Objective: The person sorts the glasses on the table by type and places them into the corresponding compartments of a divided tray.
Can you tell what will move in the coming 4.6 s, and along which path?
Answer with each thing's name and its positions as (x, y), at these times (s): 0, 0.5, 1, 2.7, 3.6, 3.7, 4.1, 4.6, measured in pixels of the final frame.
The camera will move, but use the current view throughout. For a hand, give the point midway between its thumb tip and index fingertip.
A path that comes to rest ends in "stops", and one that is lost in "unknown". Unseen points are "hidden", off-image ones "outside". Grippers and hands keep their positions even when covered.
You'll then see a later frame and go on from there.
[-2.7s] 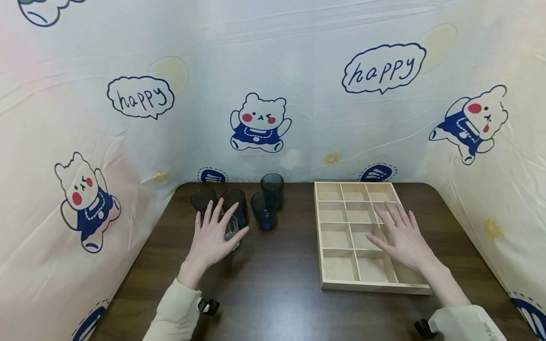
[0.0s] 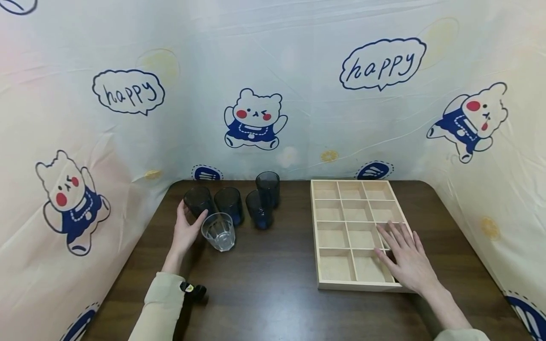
dark blue-gray glass: (199, 204) (199, 204) (199, 203) (189, 189) (219, 183) (227, 184) (251, 190) (275, 194)
left hand: (185, 204) (192, 206) (193, 203) (180, 183) (210, 176) (217, 177) (241, 182) (268, 187)

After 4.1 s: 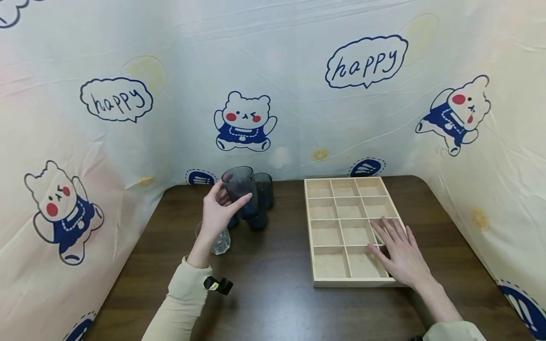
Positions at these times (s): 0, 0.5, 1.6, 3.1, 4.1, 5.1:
dark blue-gray glass: (241, 191) (266, 195) (291, 195) (314, 177) (318, 180) (319, 182)
left hand: (232, 184) (259, 188) (283, 188) (305, 171) (310, 178) (307, 185)

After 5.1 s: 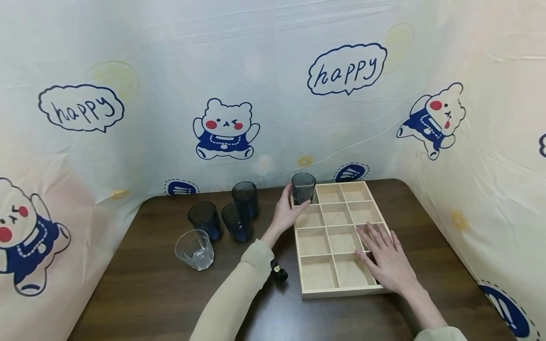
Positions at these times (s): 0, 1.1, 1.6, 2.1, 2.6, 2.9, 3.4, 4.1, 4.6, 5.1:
left hand: (292, 192) (271, 213) (262, 228) (250, 240) (231, 240) (228, 236) (227, 227) (231, 218) (233, 218) (236, 221)

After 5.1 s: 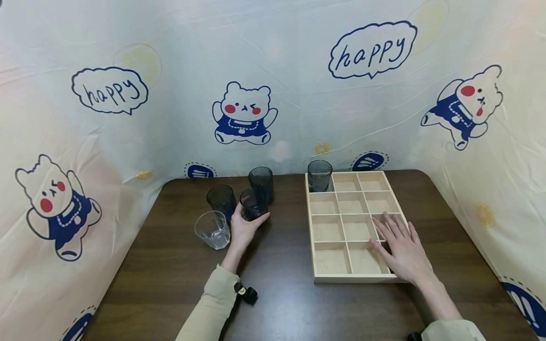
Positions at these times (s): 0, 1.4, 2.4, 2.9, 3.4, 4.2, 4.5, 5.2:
dark blue-gray glass: (253, 206) (269, 209) (291, 203) (303, 195) (313, 191) (327, 192) (328, 191) (323, 196)
left hand: (252, 206) (266, 206) (289, 198) (300, 191) (310, 189) (324, 191) (324, 191) (319, 197)

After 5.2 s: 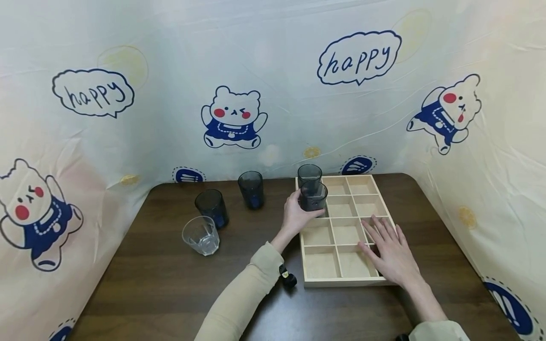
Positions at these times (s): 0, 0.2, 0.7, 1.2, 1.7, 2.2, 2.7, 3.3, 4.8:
left hand: (309, 200) (308, 202) (308, 203) (308, 203) (300, 204) (288, 208) (267, 215) (249, 210) (241, 191)

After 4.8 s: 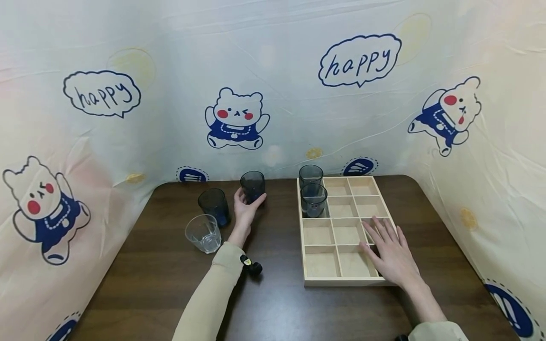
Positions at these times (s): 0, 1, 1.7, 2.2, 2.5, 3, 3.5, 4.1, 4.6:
dark blue-gray glass: (253, 188) (253, 189) (258, 196) (267, 201) (272, 203) (287, 211) (296, 215) (309, 218) (318, 220)
left hand: (244, 191) (250, 189) (256, 195) (265, 199) (271, 202) (286, 210) (296, 214) (308, 219) (314, 221)

